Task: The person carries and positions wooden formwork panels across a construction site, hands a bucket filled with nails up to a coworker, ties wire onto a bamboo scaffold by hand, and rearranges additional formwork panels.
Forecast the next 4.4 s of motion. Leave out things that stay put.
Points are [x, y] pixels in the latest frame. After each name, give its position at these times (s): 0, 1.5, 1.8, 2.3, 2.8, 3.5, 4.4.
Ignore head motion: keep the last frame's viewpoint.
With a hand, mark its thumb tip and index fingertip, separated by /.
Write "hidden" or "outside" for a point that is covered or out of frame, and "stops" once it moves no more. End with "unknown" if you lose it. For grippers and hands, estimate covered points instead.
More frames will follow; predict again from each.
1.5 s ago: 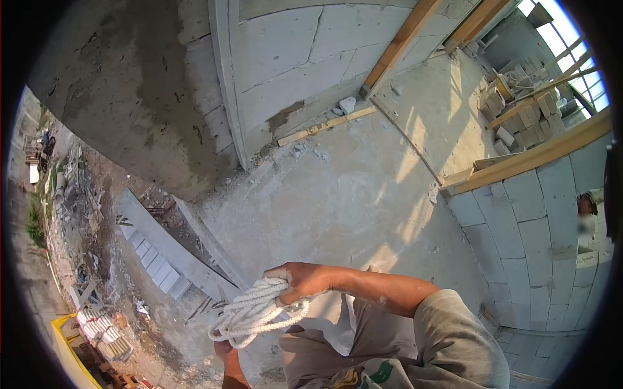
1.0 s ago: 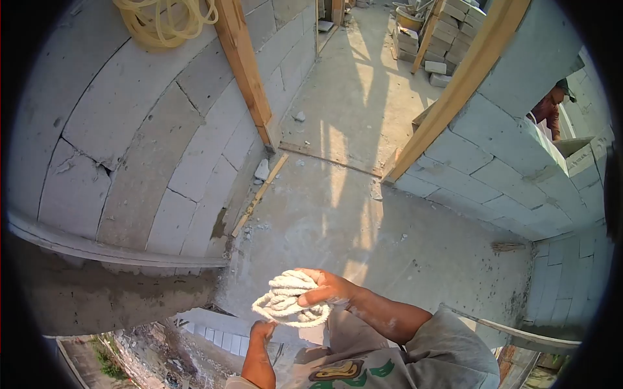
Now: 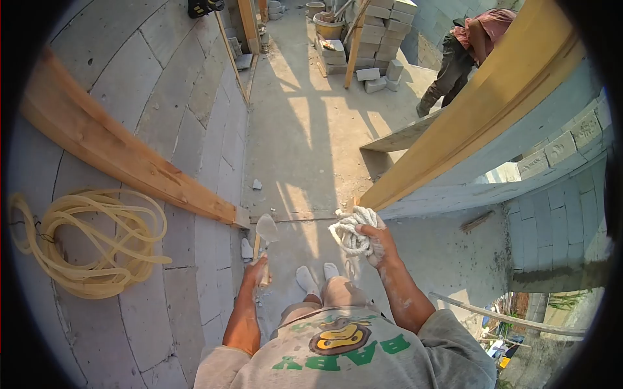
coiled white rope: [355, 233] [250, 127] [256, 121] [256, 121] [256, 121] hidden hidden
wooden-handled trowel: [265, 238] [230, 146] [239, 139] [306, 67] [327, 53] outside outside
left hand: [266, 254]/[268, 263] [232, 139]/[228, 152] [241, 130]/[236, 139] [287, 67]/[283, 78] [283, 48]/[284, 55] [286, 13]/[286, 17] [299, 6]/[298, 10]
right hand: [358, 228]/[356, 212] [236, 113]/[242, 113] [272, 106]/[279, 113] [295, 66]/[294, 73] [322, 51]/[325, 55] outside outside

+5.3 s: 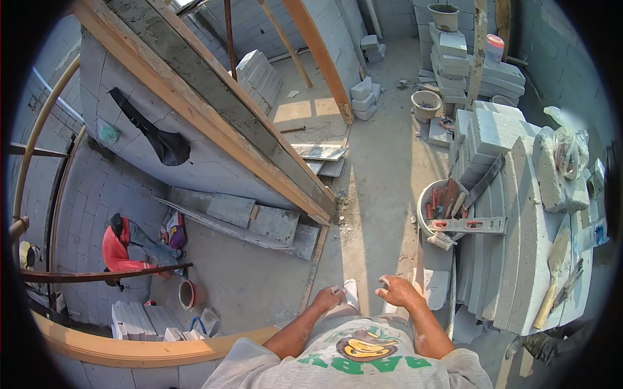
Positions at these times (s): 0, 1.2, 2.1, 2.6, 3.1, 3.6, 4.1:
left hand: [344, 292]/[342, 295] [332, 244]/[335, 250] [325, 230]/[327, 235] [315, 205]/[318, 210] [317, 208]/[322, 214] [304, 220]/[308, 225] [316, 172]/[320, 177]
right hand: [379, 292]/[383, 281] [178, 150]/[182, 140] [377, 238]/[381, 240] [376, 187]/[378, 189] [342, 153]/[346, 156] [335, 171]/[339, 172] [345, 143]/[349, 146]

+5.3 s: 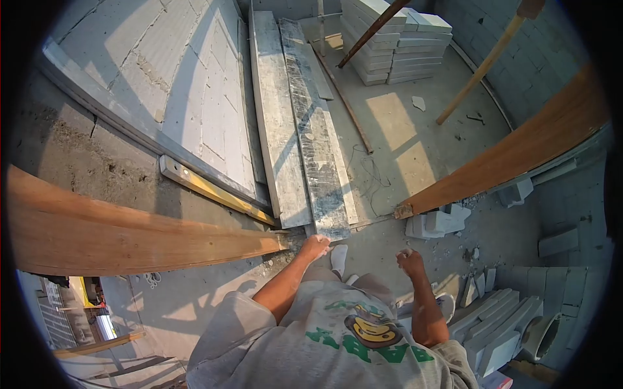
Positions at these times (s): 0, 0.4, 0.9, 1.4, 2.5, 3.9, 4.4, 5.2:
left hand: [329, 239]/[329, 242] [295, 256]/[298, 260] [333, 276]/[335, 277] [299, 290]/[302, 291] [288, 303]/[292, 303] [308, 294]/[312, 295] [288, 315]/[292, 315] [281, 325]/[288, 326]
right hand: [397, 256]/[399, 256] [373, 243]/[376, 240] [373, 226]/[376, 224] [355, 245]/[360, 240] [348, 270]/[353, 268] [352, 240]/[355, 236] [331, 267]/[337, 261] [315, 275]/[320, 268]

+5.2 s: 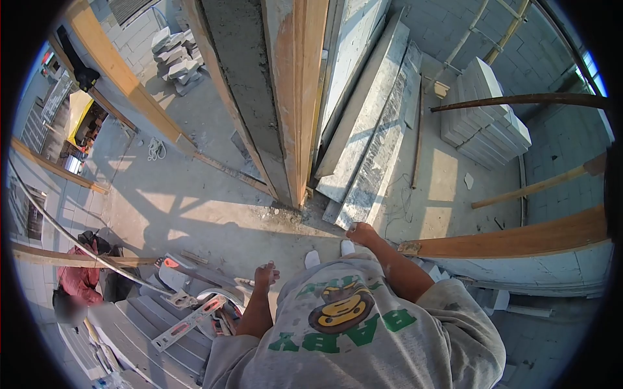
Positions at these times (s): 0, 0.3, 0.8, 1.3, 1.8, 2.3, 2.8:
left hand: [272, 261]/[275, 267] [268, 254]/[265, 255] [313, 152]/[269, 135] [294, 95]/[254, 99] [204, 183]/[183, 191] [218, 175]/[201, 182] [248, 144]/[225, 150]
right hand: [347, 232]/[350, 232] [346, 227]/[349, 231] [337, 185]/[335, 191] [333, 176]/[340, 182] [332, 176]/[333, 178] [363, 177]/[363, 181] [417, 182]/[415, 185]

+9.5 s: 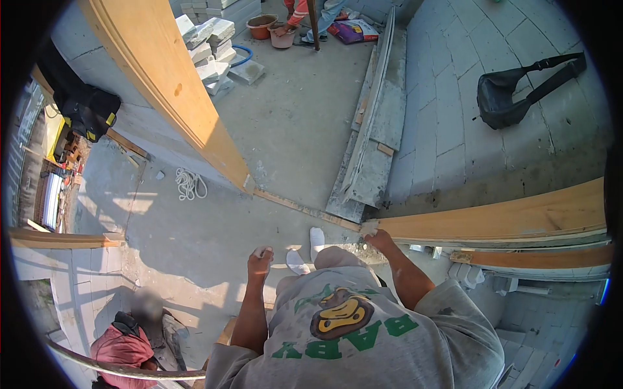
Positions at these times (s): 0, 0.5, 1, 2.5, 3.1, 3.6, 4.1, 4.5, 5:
long grey formwork panel: [372, 117] [372, 117] [372, 117] [367, 125] [373, 117] [385, 107] [384, 103] stops
cement-stained formwork panel: [387, 126] [387, 126] [387, 126] [390, 132] [396, 127] [415, 119] [410, 124] [410, 126] [408, 120]
blue-grey weathered panel: hidden hidden hidden [356, 104] [356, 104] [356, 104] [359, 111] [359, 111] [324, 100]
orange-tan plywood board: [362, 109] [362, 109] [362, 109] [362, 109] [362, 109] [362, 109] [362, 109] [364, 109] [356, 84]
left hand: [268, 249]/[270, 250] [270, 209]/[270, 211] [293, 170]/[291, 175] [293, 156]/[292, 162] [299, 141]/[297, 146] [322, 135]/[321, 140] [367, 130]/[360, 132] [370, 126]/[369, 128] [308, 101]/[306, 104]
right hand: [362, 236]/[374, 237] [357, 211]/[369, 216] [357, 171]/[366, 181] [350, 164]/[363, 172] [368, 157]/[373, 160] [389, 143]/[394, 147] [386, 135]/[390, 141] stops

